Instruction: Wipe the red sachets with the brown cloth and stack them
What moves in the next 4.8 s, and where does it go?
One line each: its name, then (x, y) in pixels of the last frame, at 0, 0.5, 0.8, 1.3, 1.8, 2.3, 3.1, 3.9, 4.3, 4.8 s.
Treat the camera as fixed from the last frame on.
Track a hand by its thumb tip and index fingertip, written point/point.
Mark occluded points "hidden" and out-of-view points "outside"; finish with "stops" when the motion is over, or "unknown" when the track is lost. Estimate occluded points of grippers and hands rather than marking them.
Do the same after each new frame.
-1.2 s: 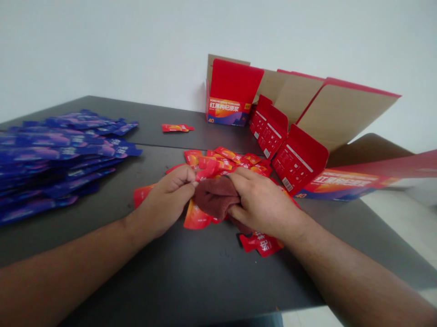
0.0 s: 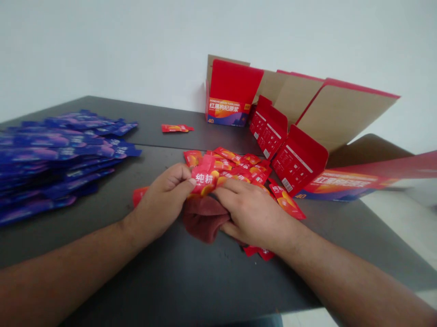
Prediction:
brown cloth: (205, 217) (214, 196) (221, 183) (224, 181) (226, 178) (223, 183) (221, 186) (224, 180) (222, 184) (220, 186)
red sachet: hidden (197, 195) (198, 209) (198, 211) (199, 209) (199, 211) (197, 214) (198, 211) stops
right hand: (219, 215)/(214, 205) (230, 199)/(226, 193) (233, 190)/(227, 181) (234, 188)/(228, 178) (233, 188)/(227, 178) (233, 190)/(228, 182) (232, 191)/(228, 183) (233, 190)/(228, 181) (233, 190)/(227, 181) (232, 196)/(228, 189)

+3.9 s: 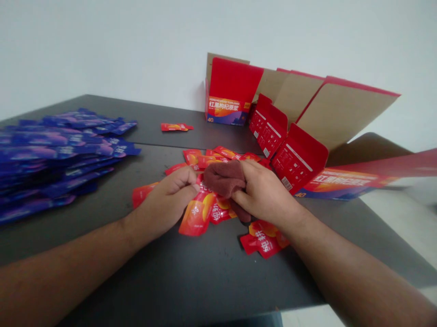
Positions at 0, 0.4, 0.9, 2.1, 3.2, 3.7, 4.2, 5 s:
brown cloth: (225, 179) (222, 183) (221, 184) (206, 215) (220, 187) (220, 186) (210, 202) (246, 163)
red sachet: (198, 210) (199, 211) (200, 209) (204, 181) (199, 198) (200, 210) (204, 202) (210, 189)
left hand: (200, 186)/(193, 193) (201, 187)/(192, 193) (202, 187)/(193, 192) (196, 180)/(190, 187) (196, 180)/(188, 185) (203, 186)/(195, 194) unknown
right hand: (234, 188)/(229, 179) (234, 188)/(228, 179) (232, 195)/(228, 187) (218, 214)/(217, 206) (230, 197)/(227, 190) (232, 192)/(226, 183) (224, 208)/(221, 200) (238, 163)/(237, 152)

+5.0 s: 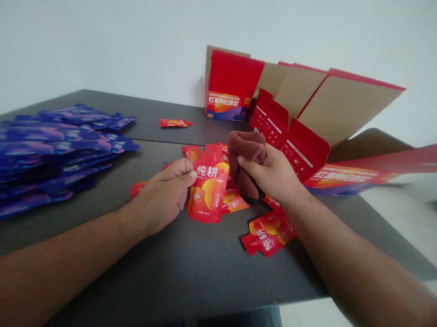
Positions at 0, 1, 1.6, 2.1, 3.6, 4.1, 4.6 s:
brown cloth: (245, 159) (243, 176) (243, 173) (230, 172) (216, 192) (206, 216) (218, 185)
red sachet: (209, 185) (207, 193) (208, 196) (207, 194) (205, 177) stops
left hand: (201, 175)/(195, 176) (203, 174)/(206, 178) (202, 181)/(196, 193) (201, 180)/(194, 191) (200, 176)/(193, 187) (192, 171)/(188, 181) (195, 173)/(192, 184)
right hand: (237, 158)/(237, 148) (232, 174)/(231, 168) (230, 172)/(231, 167) (234, 182)/(230, 173) (227, 200)/(226, 194) (224, 207)/(220, 202) (229, 197)/(226, 191)

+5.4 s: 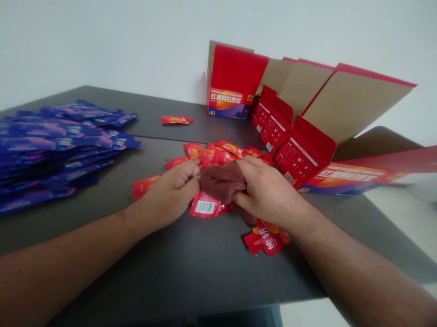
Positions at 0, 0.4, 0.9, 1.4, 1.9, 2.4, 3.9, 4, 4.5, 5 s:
brown cloth: (223, 182) (231, 169) (224, 179) (228, 174) (229, 171) (224, 181) (224, 179) (224, 180) (227, 173) (235, 164)
red sachet: (206, 199) (209, 194) (208, 199) (208, 197) (208, 195) (206, 202) (207, 201) (206, 201) (207, 196) (196, 162)
left hand: (204, 178)/(196, 188) (205, 178)/(198, 188) (206, 179)/(199, 189) (205, 179)/(199, 189) (204, 179)/(198, 189) (206, 180)/(202, 189) (204, 179)/(199, 189) (205, 180)/(200, 189) (203, 179)/(196, 188) (186, 153)/(180, 165)
right hand: (238, 186)/(233, 179) (239, 181)/(236, 175) (237, 183)/(234, 176) (238, 182)/(236, 176) (238, 180)/(237, 175) (236, 184)/(233, 177) (236, 184)/(234, 177) (235, 186)/(233, 178) (235, 184)/(234, 177) (238, 168)/(232, 153)

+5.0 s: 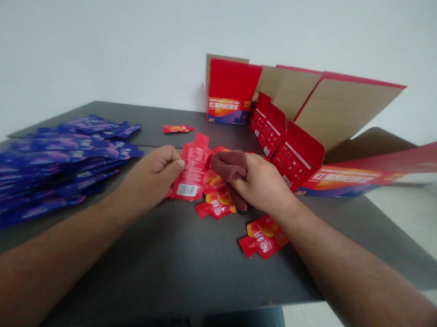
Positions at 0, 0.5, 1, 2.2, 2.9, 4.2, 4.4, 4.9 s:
brown cloth: (229, 169) (222, 172) (224, 172) (224, 170) (232, 163) (220, 183) (219, 183) (212, 199)
red sachet: (192, 169) (179, 117) (177, 128) stops
red sachet: (177, 173) (177, 173) (177, 173) (180, 179) (203, 182) (199, 204) (198, 205) (195, 206)
left hand: (183, 161)/(176, 172) (181, 123)/(173, 130) (172, 145)/(173, 144) (171, 168)/(177, 171) (198, 178)/(194, 177) (197, 196)/(194, 200) stops
right hand: (232, 173)/(227, 159) (231, 180)/(227, 168) (231, 179)/(223, 164) (228, 178)/(220, 161) (236, 170)/(232, 159) (230, 188)/(227, 182) (230, 188)/(228, 184) (224, 204)/(221, 200)

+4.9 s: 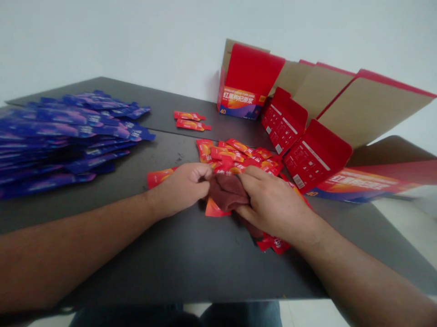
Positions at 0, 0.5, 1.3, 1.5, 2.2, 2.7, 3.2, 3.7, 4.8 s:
brown cloth: (229, 191) (238, 175) (231, 188) (228, 194) (225, 199) (224, 201) (228, 193) (236, 181) (237, 175)
red sachet: (217, 195) (222, 197) (220, 195) (221, 177) (224, 169) (223, 171) (223, 173) (224, 203) (223, 200)
left hand: (209, 188)/(208, 189) (214, 188)/(209, 192) (213, 185)/(209, 190) (213, 185)/(208, 186) (217, 180)/(208, 180) (217, 181)/(208, 180) (220, 186)/(210, 185) (221, 192)/(220, 192) (219, 191)/(216, 192)
right hand: (240, 197)/(237, 192) (247, 185)/(245, 180) (243, 195)/(240, 190) (243, 197)/(239, 192) (238, 200)/(234, 194) (238, 200)/(233, 194) (244, 195)/(238, 188) (248, 187)/(246, 182) (249, 185)/(247, 180)

